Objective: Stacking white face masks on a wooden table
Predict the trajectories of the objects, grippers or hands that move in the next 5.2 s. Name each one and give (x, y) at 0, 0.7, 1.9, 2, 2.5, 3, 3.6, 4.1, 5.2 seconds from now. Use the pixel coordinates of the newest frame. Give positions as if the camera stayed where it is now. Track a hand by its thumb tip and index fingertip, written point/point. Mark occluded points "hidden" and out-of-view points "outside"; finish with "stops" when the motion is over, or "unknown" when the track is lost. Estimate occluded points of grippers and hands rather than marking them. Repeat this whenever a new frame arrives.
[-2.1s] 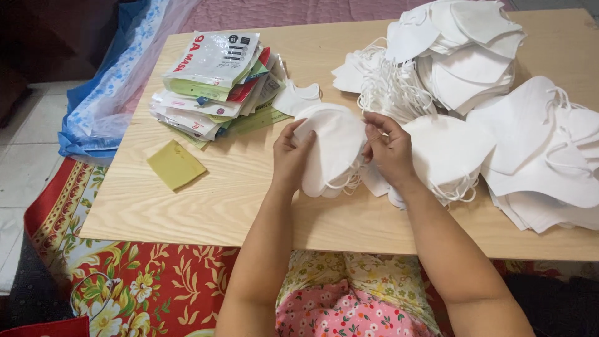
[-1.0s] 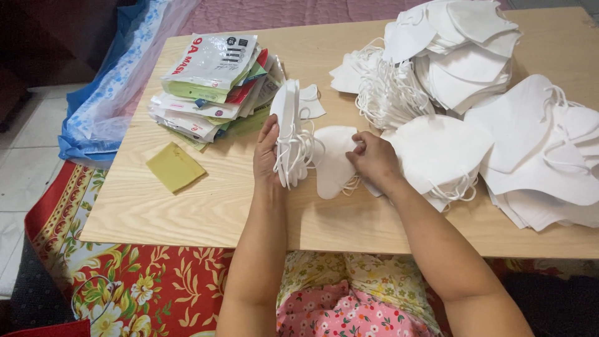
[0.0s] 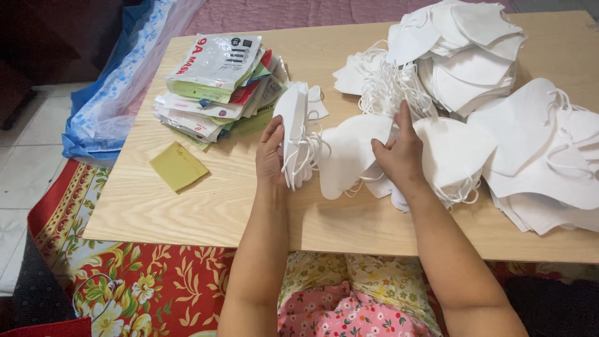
stack of white face masks: (297, 135) (319, 147) (294, 127) (301, 129) (313, 133) (291, 125) (308, 139) (298, 129) (343, 149)
white face mask: (354, 152) (357, 139) hidden hidden hidden hidden hidden hidden hidden
white face mask: hidden hidden (378, 113) (367, 122) (318, 129) hidden hidden hidden hidden
white face mask: hidden hidden hidden hidden hidden (339, 160) (349, 136) (307, 131) hidden
white face mask: hidden hidden hidden hidden hidden hidden hidden (339, 162) (349, 150)
left hand: (283, 127)/(279, 119) (309, 133)/(288, 117) (276, 122)/(260, 119) (284, 124)/(265, 115) (297, 126)/(264, 110) (275, 125)/(248, 120) (292, 121)/(299, 119) (282, 131)/(277, 120) (332, 134)/(331, 139)
right hand: (377, 142)/(407, 103) (361, 135)/(365, 130) (400, 111)/(401, 106) (389, 120)/(389, 113) (357, 131)/(370, 115) (345, 156)/(360, 131) (363, 130)/(368, 129) (342, 149)/(361, 125) (369, 150)/(381, 118)

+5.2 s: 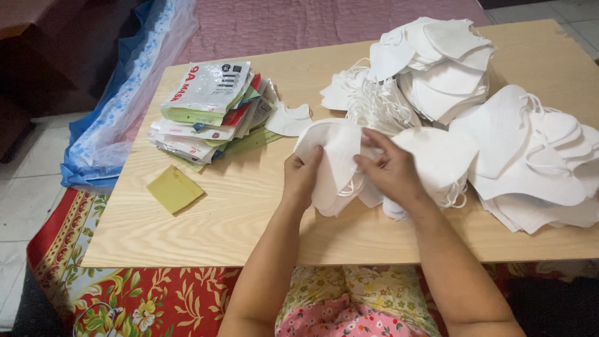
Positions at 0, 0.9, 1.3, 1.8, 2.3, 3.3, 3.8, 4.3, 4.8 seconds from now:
stack of white face masks: (330, 161) (358, 159) (359, 163) (347, 162) (359, 166) (354, 168) (351, 168) (354, 178) (355, 171)
white face mask: (438, 157) (461, 125) (363, 157) hidden hidden hidden hidden hidden hidden
white face mask: hidden hidden hidden (397, 150) (369, 166) hidden hidden hidden hidden
white face mask: hidden hidden hidden hidden hidden (412, 164) (410, 155) (366, 184) hidden
left hand: (319, 147)/(319, 152) (338, 143)/(340, 144) (329, 132)/(340, 148) (333, 136)/(336, 148) (347, 147)/(341, 149) (343, 149)/(337, 148) (335, 148)/(335, 143) (333, 140)/(347, 145) (338, 151)/(338, 147)
right hand: (355, 160)/(365, 129) (498, 112)/(505, 104) (387, 122)/(390, 115) (418, 118)/(423, 111) (383, 129)/(392, 120) (403, 144)/(427, 127) (418, 133)/(424, 128) (346, 174)/(345, 121) (412, 125)/(423, 120)

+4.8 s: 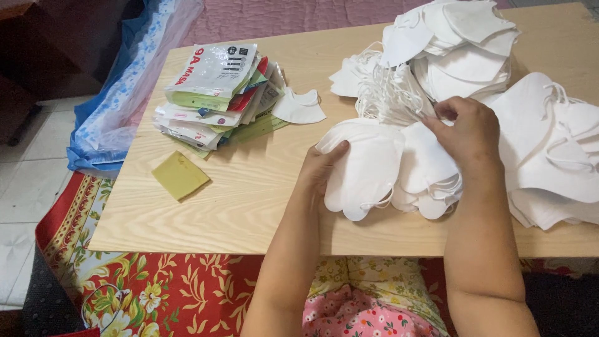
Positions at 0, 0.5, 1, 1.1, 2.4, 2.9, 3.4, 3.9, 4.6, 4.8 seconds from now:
stack of white face masks: (363, 167) (361, 166) (362, 164) (357, 169) (355, 168) (364, 165) (358, 160) (319, 141) (323, 137) (326, 140)
white face mask: (426, 157) (424, 154) (431, 155) (404, 164) hidden hidden hidden hidden hidden hidden
white face mask: hidden hidden hidden hidden (413, 147) (368, 162) hidden hidden hidden hidden
white face mask: hidden hidden hidden hidden hidden hidden hidden (358, 168) (384, 147) (402, 133)
left hand: (347, 145)/(347, 141) (346, 144)/(345, 142) (342, 144)/(342, 132) (347, 149)/(349, 142) (330, 136)/(331, 150) (344, 142)/(335, 142) (329, 138)/(316, 119) (307, 133)/(307, 123) stops
right hand: (425, 120)/(437, 114) (434, 123)/(437, 119) (449, 106)/(455, 102) (417, 113)/(421, 108) (435, 120)/(442, 113) (401, 117)/(404, 114) (426, 134)/(430, 130) (375, 157)/(379, 142) (405, 126)/(409, 119) (436, 108)/(441, 102)

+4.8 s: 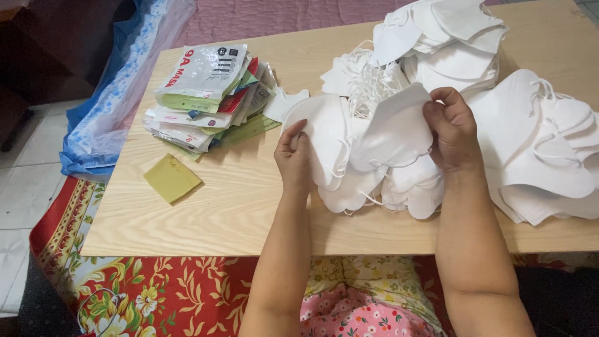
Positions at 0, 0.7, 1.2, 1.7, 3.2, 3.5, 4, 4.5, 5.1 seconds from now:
stack of white face masks: (320, 139) (318, 142) (311, 135) (336, 150) (300, 135) (297, 130) (329, 148) (293, 131) (333, 147)
white face mask: (395, 129) (322, 138) hidden hidden hidden hidden hidden hidden hidden
white face mask: hidden (362, 169) (381, 123) (345, 149) hidden hidden hidden hidden hidden
white face mask: hidden hidden hidden hidden (343, 165) (352, 149) (342, 141) hidden hidden
left hand: (303, 136)/(302, 122) (308, 131)/(277, 114) (296, 133)/(290, 124) (316, 135)/(308, 125) (283, 130)/(270, 118) (280, 133)/(275, 124) (317, 134)/(310, 125) (278, 135)/(273, 125) (320, 135)/(314, 130)
right hand: (428, 104)/(433, 98) (367, 132)/(378, 116) (408, 106)/(415, 103) (373, 118)/(376, 119) (355, 154)/(363, 134) (377, 122)/(386, 114) (352, 128)/(361, 124) (362, 154)/(365, 146) (362, 123)/(368, 118)

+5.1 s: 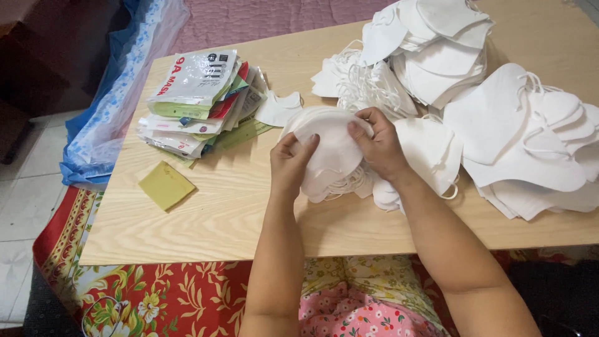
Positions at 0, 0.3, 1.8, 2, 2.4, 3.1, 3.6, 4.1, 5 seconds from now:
stack of white face masks: (326, 148) (300, 136) (288, 135) (278, 134) (296, 140) (286, 134) (296, 138) (292, 135) (315, 145)
white face mask: hidden hidden (336, 160) (339, 151) (328, 147) (291, 133) hidden hidden hidden
white face mask: hidden hidden hidden hidden hidden (335, 158) (333, 140) (295, 129) hidden
white face mask: hidden hidden hidden hidden hidden hidden hidden (339, 158) (322, 144)
left hand: (312, 136)/(307, 131) (278, 133)/(267, 126) (272, 138)/(264, 123) (266, 140)/(261, 127) (294, 132)/(293, 124) (274, 140)/(271, 126) (287, 132)/(286, 120) (273, 135)/(268, 132) (305, 135)/(295, 127)
right hand: (352, 122)/(359, 117) (352, 130)/(360, 120) (352, 150)/(357, 137) (366, 123)/(371, 122) (361, 121)/(367, 119) (351, 152)/(356, 145) (360, 122)/(363, 119) (349, 150)/(359, 127) (348, 127)/(352, 120)

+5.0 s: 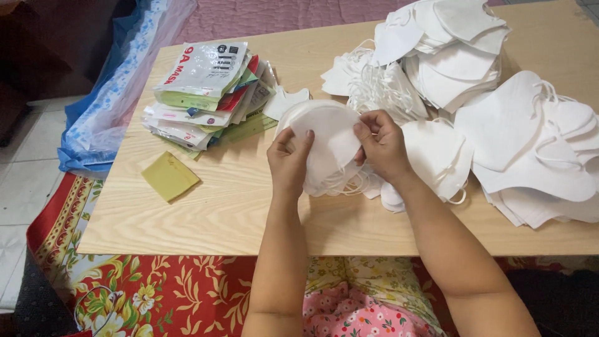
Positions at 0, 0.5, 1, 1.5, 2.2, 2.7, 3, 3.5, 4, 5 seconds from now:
stack of white face masks: (323, 142) (283, 124) (289, 125) (334, 181) (336, 145) (337, 138) (334, 139) (316, 127) (319, 125) (321, 132)
small bunch of white face masks: hidden (347, 149) (416, 115) (423, 133) stops
left hand: (313, 132)/(303, 124) (264, 131)/(259, 127) (274, 129)/(265, 128) (301, 157)/(316, 154) (331, 162)/(331, 142) (330, 155)/(333, 141) (325, 162)/(327, 150) (311, 119)/(313, 123) (311, 116)/(318, 120) (312, 121)/(321, 124)
right hand: (357, 126)/(360, 120) (331, 184)/(326, 153) (411, 138)/(393, 114) (345, 163)/(344, 151) (344, 156)/(345, 118) (342, 153)/(356, 105) (342, 151)/(362, 101) (358, 130)/(354, 114) (361, 129)/(356, 114) (359, 136)/(353, 132)

